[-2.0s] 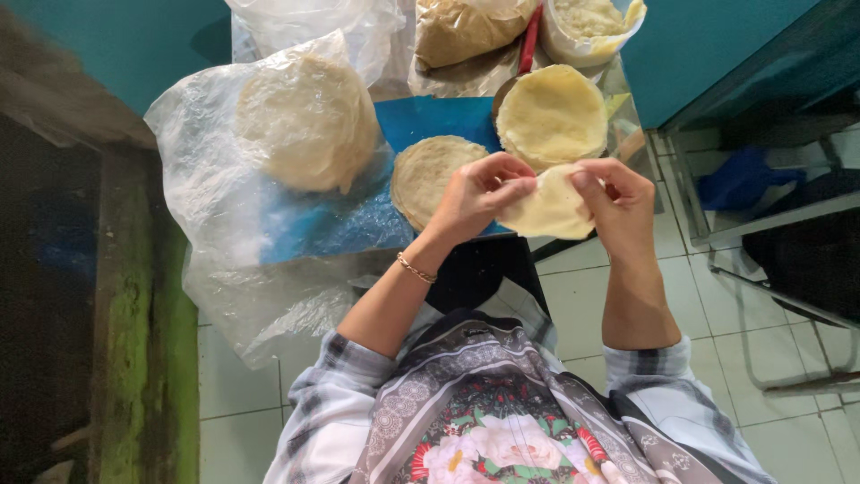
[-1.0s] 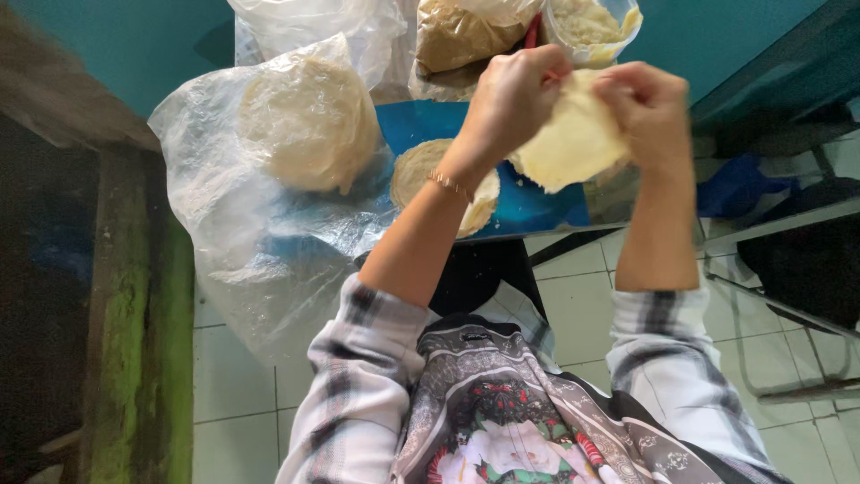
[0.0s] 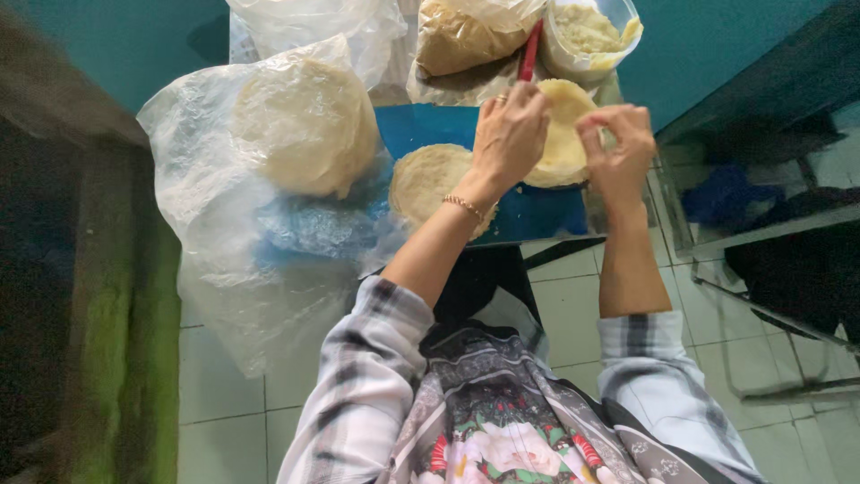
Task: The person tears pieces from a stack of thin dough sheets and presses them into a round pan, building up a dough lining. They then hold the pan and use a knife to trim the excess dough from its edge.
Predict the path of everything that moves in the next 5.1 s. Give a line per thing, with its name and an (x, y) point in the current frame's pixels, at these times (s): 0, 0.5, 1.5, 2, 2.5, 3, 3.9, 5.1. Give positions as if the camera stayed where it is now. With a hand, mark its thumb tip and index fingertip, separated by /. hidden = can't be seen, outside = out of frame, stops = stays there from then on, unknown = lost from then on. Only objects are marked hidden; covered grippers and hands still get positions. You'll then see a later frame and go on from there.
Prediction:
clear plastic bag of dough sheets: (296, 137) (296, 137) (296, 137) (293, 138) (288, 143) (291, 139) (291, 133) (272, 120)
left hand: (545, 119)/(544, 107) (450, 215)/(451, 202) (256, 263)/(140, 254) (210, 289)/(206, 263) (64, 325)/(121, 313) (290, 313)/(340, 304) (216, 106)/(239, 121) (193, 99)/(197, 104)
right hand: (580, 121)/(586, 118) (488, 223)/(481, 208) (396, 269)/(355, 259) (354, 264)/(344, 245) (373, 255)/(356, 241) (343, 104)/(371, 50) (323, 90)/(350, 81) (315, 97)/(331, 96)

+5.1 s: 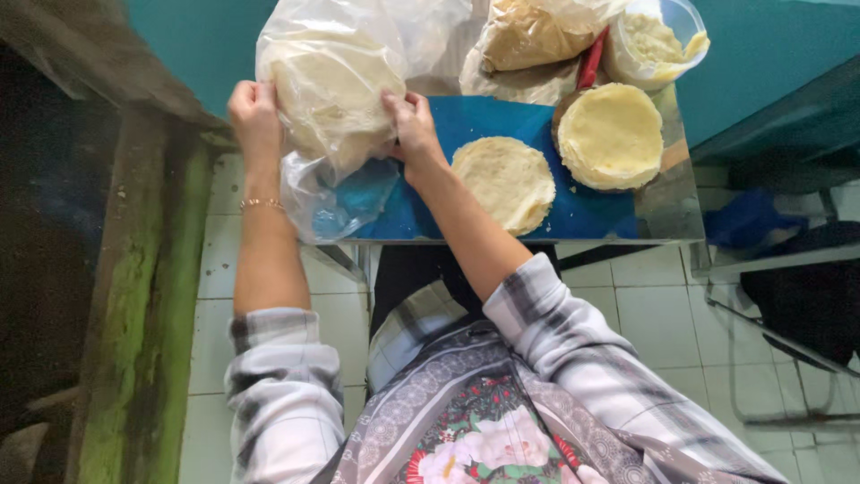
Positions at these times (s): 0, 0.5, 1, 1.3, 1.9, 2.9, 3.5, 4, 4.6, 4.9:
clear plastic bag of dough sheets: (332, 105) (335, 111) (355, 85) (355, 67) (336, 75) stops
thin round dough sheet: hidden hidden hidden hidden (503, 184) (508, 185) (512, 161) (496, 145) (496, 124) (446, 117)
small stack of beige dough sheets: (503, 184) (503, 184) (503, 184) (503, 184) (497, 192) (494, 210) (488, 206) (489, 206) (488, 202) (494, 209)
left hand: (263, 76)/(263, 81) (338, 118)/(298, 81) (349, 78)/(309, 38) (342, 42)/outside (478, 239)/(481, 213) (504, 164)/(504, 154) (485, 154)/(482, 120) (490, 143)/(489, 131) (476, 126)/(475, 119) (419, 111)/(421, 104)
right hand: (383, 86)/(393, 87) (388, 78)/(422, 52) outside (420, 11)/outside (533, 197)/(534, 179) (514, 167)/(515, 157) (526, 131)/(527, 121) (505, 141)/(510, 105) (510, 141)/(536, 86) (536, 153)/(538, 140)

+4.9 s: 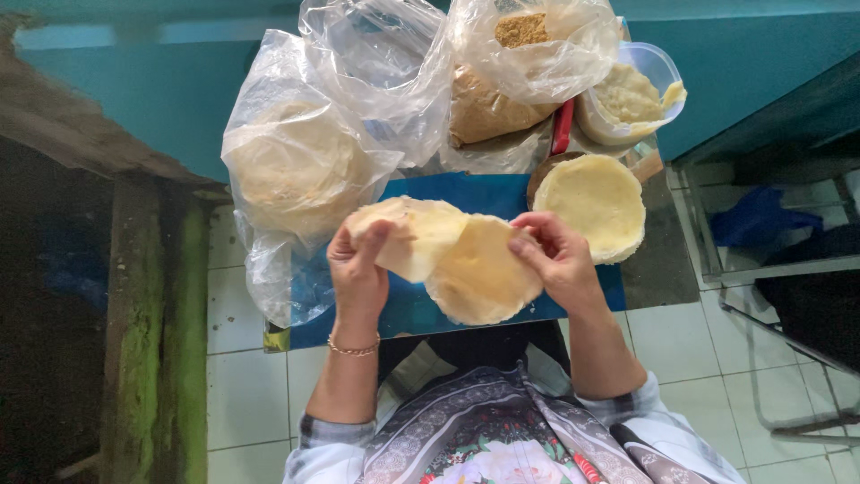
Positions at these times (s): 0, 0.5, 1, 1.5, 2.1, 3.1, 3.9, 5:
thin round dough sheet: (407, 234) (532, 265) (641, 228) (613, 210) (617, 211) (603, 209) stops
thin round dough sheet: hidden hidden hidden hidden hidden (494, 250) (492, 277) (532, 245)
left hand: (379, 227)/(381, 217) (489, 244)/(502, 239) (595, 202)/(587, 207) (562, 184)/(560, 164) (576, 233)/(581, 208) (499, 284)/(485, 264) (480, 292)/(480, 284) (453, 289)/(443, 286)
right hand: (512, 243)/(513, 228) (590, 288)/(571, 216) (663, 193)/(655, 194) (631, 185)/(637, 184) (623, 208)/(642, 196) (513, 268)/(515, 266) (497, 260)/(505, 258) (549, 217)/(551, 213)

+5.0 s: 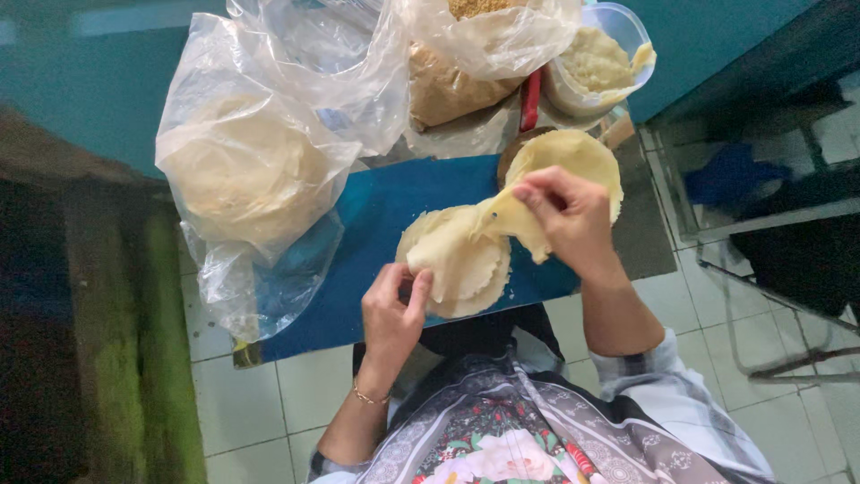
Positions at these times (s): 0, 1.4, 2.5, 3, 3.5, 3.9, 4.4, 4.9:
thin round dough sheet: (503, 222) (436, 240) (473, 304) (620, 234) (577, 192) (581, 193) (553, 193) (553, 193)
left hand: (428, 273)/(418, 271) (419, 244)/(414, 242) (446, 271)/(452, 253) (559, 203)/(551, 198) (532, 159)/(536, 128) (541, 206)/(548, 178) (463, 310)/(460, 285) (408, 256)/(390, 250)
right hand: (518, 192)/(520, 187) (483, 268)/(483, 253) (514, 282)/(462, 244) (672, 191)/(673, 193) (603, 156)/(608, 154) (604, 162)/(613, 160) (506, 270)/(510, 250) (463, 232)/(467, 225)

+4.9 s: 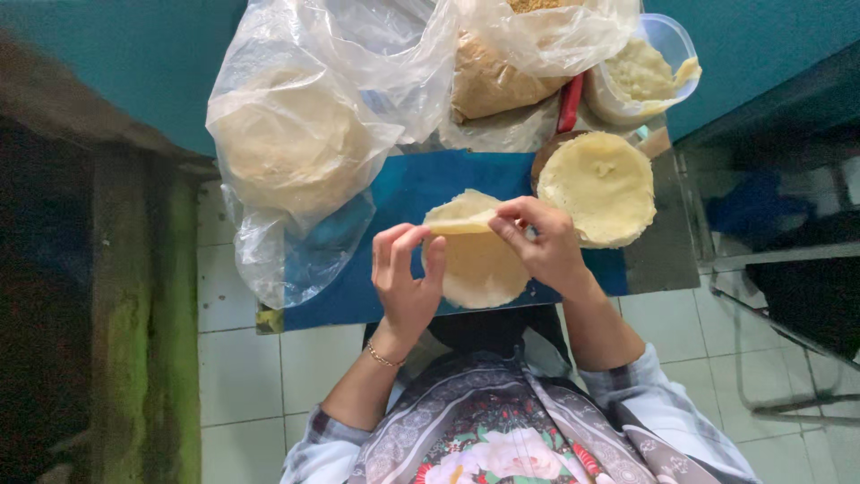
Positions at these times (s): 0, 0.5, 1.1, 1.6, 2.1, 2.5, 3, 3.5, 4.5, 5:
thin round dough sheet: (465, 221) (475, 237) (506, 246) (541, 230) (604, 173) (590, 190) (590, 189) (602, 183) stops
thin round dough sheet: hidden hidden hidden (467, 234) (427, 260) (423, 259) (433, 259) (438, 257) (464, 247) (521, 264)
left hand: (440, 237)/(424, 228) (464, 231)/(462, 222) (447, 233)/(455, 230) (456, 248)/(461, 239) (431, 254)/(432, 246) (427, 255)/(426, 245) (441, 260)/(440, 249) (445, 262)/(444, 251) (459, 255)/(460, 227) (486, 253)/(490, 219)
right hand: (494, 221)/(498, 215) (495, 235)/(489, 227) (533, 212)/(533, 213) (587, 195)/(591, 196) (656, 138)/(658, 140) (640, 157)/(648, 160) (629, 164)/(631, 159) (564, 227)/(581, 214) (565, 225)/(579, 201) (559, 243)/(553, 233)

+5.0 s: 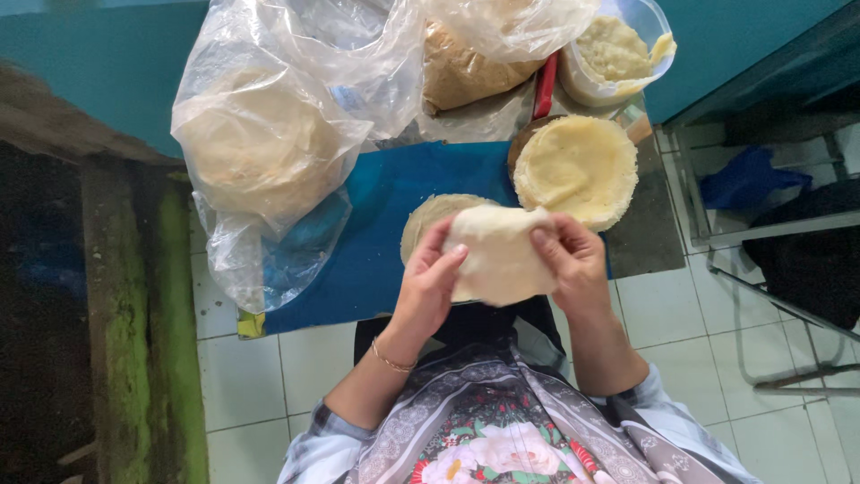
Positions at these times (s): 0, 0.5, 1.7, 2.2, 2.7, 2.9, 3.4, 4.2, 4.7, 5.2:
thin round dough sheet: (501, 254) (466, 239) (497, 236) (496, 241) (584, 236) (688, 153) (579, 167) (581, 165) (580, 175) (579, 175)
thin round dough sheet: hidden hidden (450, 244) (434, 259) (381, 260) (359, 267) (377, 266) (444, 238) (481, 223) (477, 223)
left hand: (464, 245)/(467, 210) (460, 251)/(449, 218) (431, 244)/(438, 226) (392, 241)/(396, 241) (339, 244)/(344, 243) (347, 244)/(352, 245) (354, 242)/(357, 244) (525, 174)/(531, 162) (519, 171)/(526, 170) (535, 177)/(533, 177)
right hand: (538, 231)/(532, 221) (482, 247)/(486, 231) (514, 223)/(518, 220) (535, 215)/(529, 211) (629, 196)/(620, 198) (689, 124)/(692, 140) (575, 196)/(580, 182) (548, 202)/(563, 192) (589, 230)/(588, 219) (589, 237)/(593, 222)

